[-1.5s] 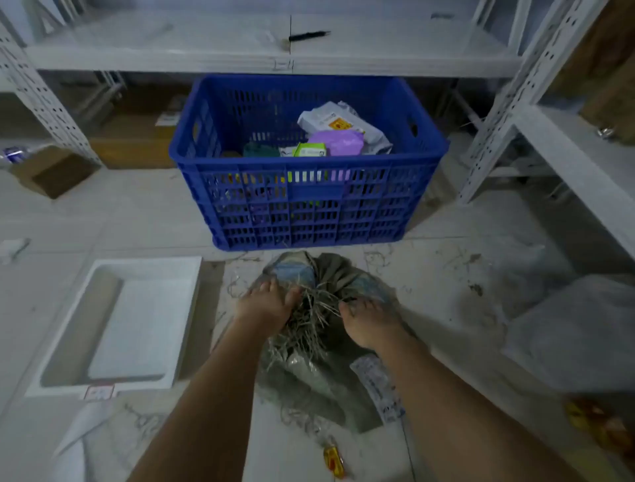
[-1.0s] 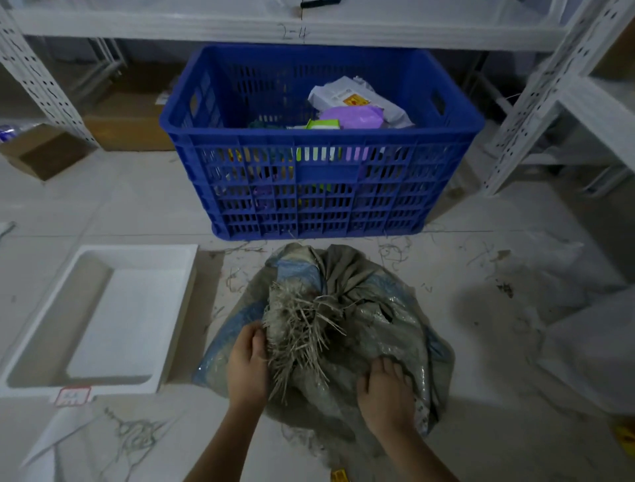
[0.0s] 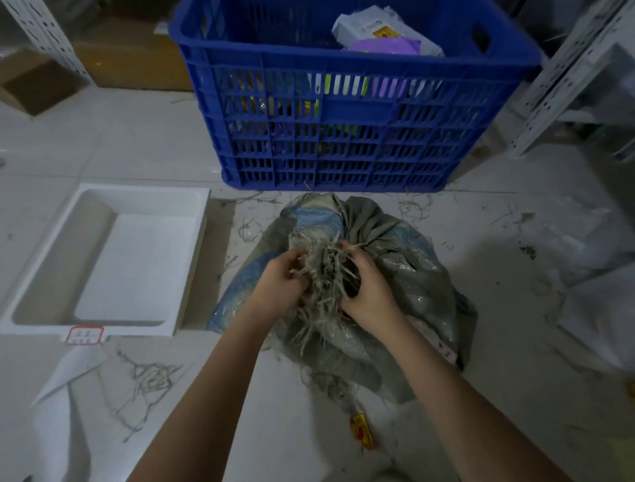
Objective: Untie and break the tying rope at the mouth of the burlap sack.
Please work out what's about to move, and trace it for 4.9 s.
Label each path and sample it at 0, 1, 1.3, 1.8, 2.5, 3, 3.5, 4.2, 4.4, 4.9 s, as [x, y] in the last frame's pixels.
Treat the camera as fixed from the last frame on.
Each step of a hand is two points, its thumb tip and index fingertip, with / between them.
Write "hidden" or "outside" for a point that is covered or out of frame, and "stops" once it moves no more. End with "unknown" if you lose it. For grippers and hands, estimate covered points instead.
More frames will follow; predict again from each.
gray-green woven sack with blue stripes: [342, 296] [358, 316] [349, 328] [353, 332] stops
thin pale tying rope: hidden [367, 266] [376, 254] [373, 253] [373, 255] [377, 257] [369, 261] stops
left hand: [306, 277]/[315, 254] [381, 248]/[377, 228] [353, 225]/[349, 220] [342, 227]/[318, 231] [367, 260]/[361, 254] [369, 262]/[368, 252] [361, 264]/[359, 262] [347, 269]/[353, 265] [343, 265]/[348, 266] [362, 261]/[355, 259]
right hand: [326, 293]/[336, 243] [390, 214]/[391, 215] [414, 235]/[413, 219] [368, 255]/[369, 247] [371, 254]/[370, 254] [379, 257]/[375, 259] [366, 262]/[362, 250] [365, 266]/[361, 266] [368, 264]/[371, 263] [365, 263]/[366, 263]

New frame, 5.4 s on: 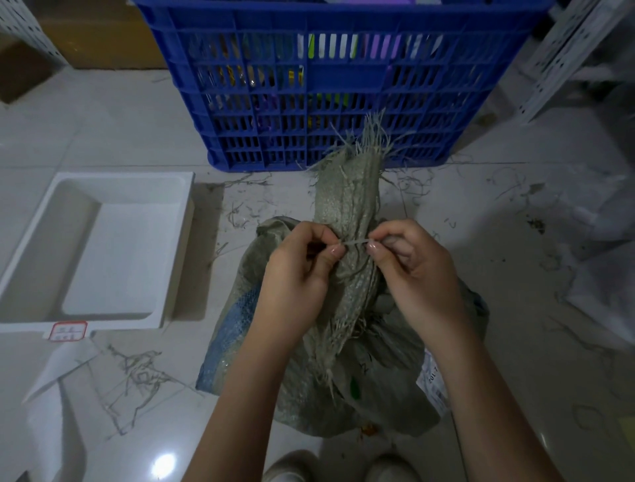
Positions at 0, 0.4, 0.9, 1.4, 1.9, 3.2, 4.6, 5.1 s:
gray-green woven sack with blue stripes: [345, 323] [346, 324] [345, 320] [347, 312] [343, 309] [344, 301] stops
thin pale tying rope: [355, 241] [353, 243] [336, 227] [306, 235] [273, 228] [224, 234] hidden hidden
left hand: [341, 244]/[343, 245] [361, 243]/[350, 240] [334, 242]/[332, 246] [307, 231]/[310, 232] [262, 220]/[259, 220] [187, 221]/[205, 226] [124, 276]/[121, 273] [123, 236]/[132, 237]
right hand: [365, 241]/[366, 241] [362, 245]/[360, 239] [378, 239]/[375, 224] [375, 237]/[386, 221] [373, 226]/[439, 165] [222, 230]/[219, 221] [121, 275]/[125, 278] [143, 223]/[128, 234]

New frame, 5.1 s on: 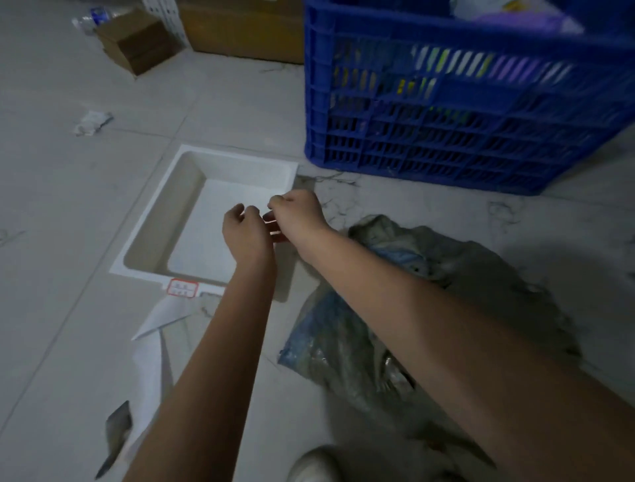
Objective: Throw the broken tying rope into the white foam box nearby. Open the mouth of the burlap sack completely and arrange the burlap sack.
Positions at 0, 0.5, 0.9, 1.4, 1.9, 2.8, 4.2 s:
gray-green woven sack with blue stripes: [432, 323] [432, 323] [426, 331] [438, 339] [449, 334] [429, 363] [463, 338]
left hand: [254, 216]/[251, 217] [485, 228]/[505, 222] [555, 319]/[486, 282] [447, 248]/[471, 261] [404, 151]/[463, 173] [427, 378]/[391, 315] [441, 248]/[427, 177]
right hand: [274, 208]/[265, 216] [583, 268]/[567, 274] [540, 339]/[523, 328] [546, 334]/[555, 261] [458, 349]/[469, 348] [588, 429]/[587, 455] outside

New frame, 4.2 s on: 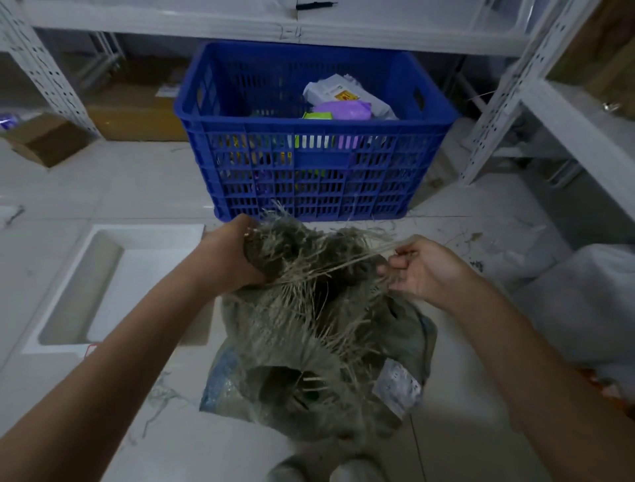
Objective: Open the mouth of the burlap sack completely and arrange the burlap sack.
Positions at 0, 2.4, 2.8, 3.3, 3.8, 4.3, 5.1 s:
gray-green woven sack with blue stripes: [319, 333] hidden [323, 348] [306, 353] [314, 360] [320, 372] [317, 369]

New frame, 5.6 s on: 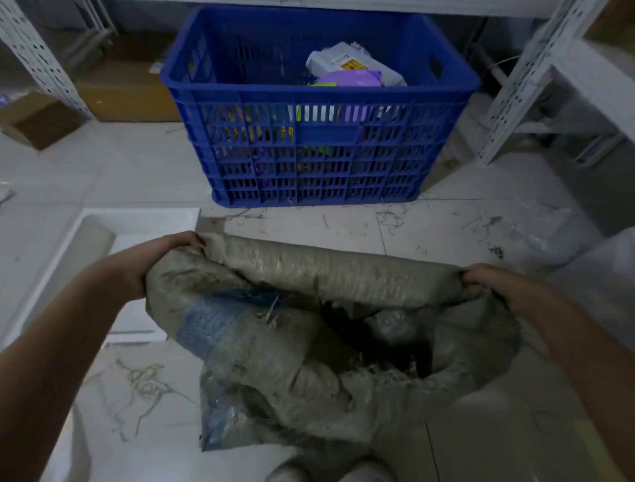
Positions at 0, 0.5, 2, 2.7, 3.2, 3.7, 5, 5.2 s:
gray-green woven sack with blue stripes: [326, 362] [331, 358] [319, 343] [325, 343] [337, 331] [322, 326] [324, 329] [320, 320]

